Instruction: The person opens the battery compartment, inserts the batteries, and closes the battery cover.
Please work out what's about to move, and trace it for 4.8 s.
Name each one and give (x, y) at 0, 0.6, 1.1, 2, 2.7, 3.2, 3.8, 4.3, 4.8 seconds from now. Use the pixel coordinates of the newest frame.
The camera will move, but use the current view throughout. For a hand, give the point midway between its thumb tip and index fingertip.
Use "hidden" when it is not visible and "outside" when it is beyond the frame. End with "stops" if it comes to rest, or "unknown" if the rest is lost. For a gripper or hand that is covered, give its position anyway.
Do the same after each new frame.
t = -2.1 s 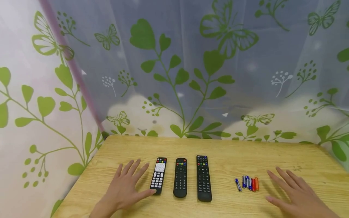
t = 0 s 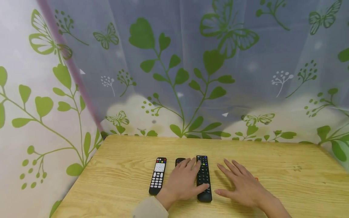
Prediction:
long black remote control: (204, 178) (204, 178) (205, 178) (204, 176) (204, 160) (204, 157) (198, 159) (198, 160) (200, 162)
left hand: (203, 169) (204, 169) (204, 172) (205, 174) (203, 155) (203, 150) (200, 144) (201, 144) (203, 147)

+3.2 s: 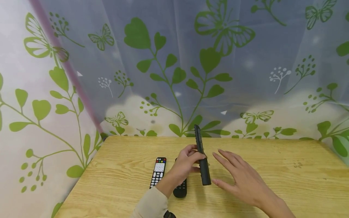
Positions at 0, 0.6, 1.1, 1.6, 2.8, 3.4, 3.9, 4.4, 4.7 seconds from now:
long black remote control: (202, 156) (196, 158) (197, 159) (198, 161) (196, 164) (198, 165) (197, 166) (195, 165) (194, 167)
black battery cover: hidden (198, 176) (200, 177) (201, 180) (199, 179) (203, 179) (214, 174) (269, 168) (277, 178)
right hand: (212, 162) (208, 165) (199, 172) (198, 177) (195, 177) (199, 174) (209, 167) (261, 160) (268, 169)

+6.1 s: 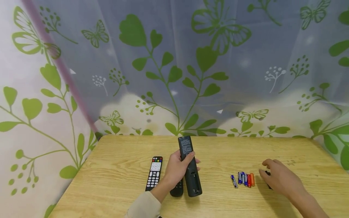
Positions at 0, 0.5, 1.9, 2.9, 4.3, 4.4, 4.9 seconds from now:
blue and silver battery: (234, 181) (234, 181) (232, 179) (201, 180) stops
right hand: (255, 165) (229, 171) (227, 175) (199, 173) (195, 176) stops

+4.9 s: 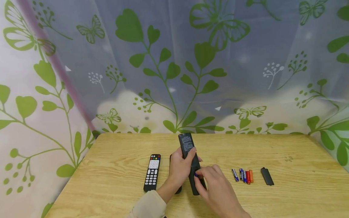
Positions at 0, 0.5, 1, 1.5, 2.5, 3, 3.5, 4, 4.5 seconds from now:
left hand: (195, 146) (193, 145) (194, 146) (196, 146) (188, 144) (187, 143) (192, 144) stops
right hand: (194, 174) (193, 181) (194, 181) (195, 183) (217, 161) (229, 154) (230, 164) (229, 170) (228, 171)

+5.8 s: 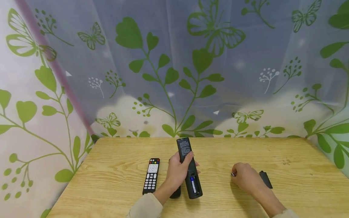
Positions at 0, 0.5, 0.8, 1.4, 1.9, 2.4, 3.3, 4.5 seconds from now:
blue and silver battery: (233, 176) (233, 172) (231, 175) (218, 172) (206, 176) (202, 183) stops
right hand: (229, 173) (227, 171) (225, 169) (214, 166) (205, 173) (201, 183) (202, 189) (202, 182)

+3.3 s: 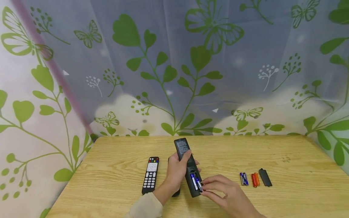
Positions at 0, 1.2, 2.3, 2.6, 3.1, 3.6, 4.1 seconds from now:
blue and silver battery: (199, 185) (200, 183) (205, 181) (210, 178) (202, 181) (197, 180) (198, 184)
right hand: (201, 187) (201, 181) (203, 176) (205, 167) (200, 177) (195, 181) (195, 183)

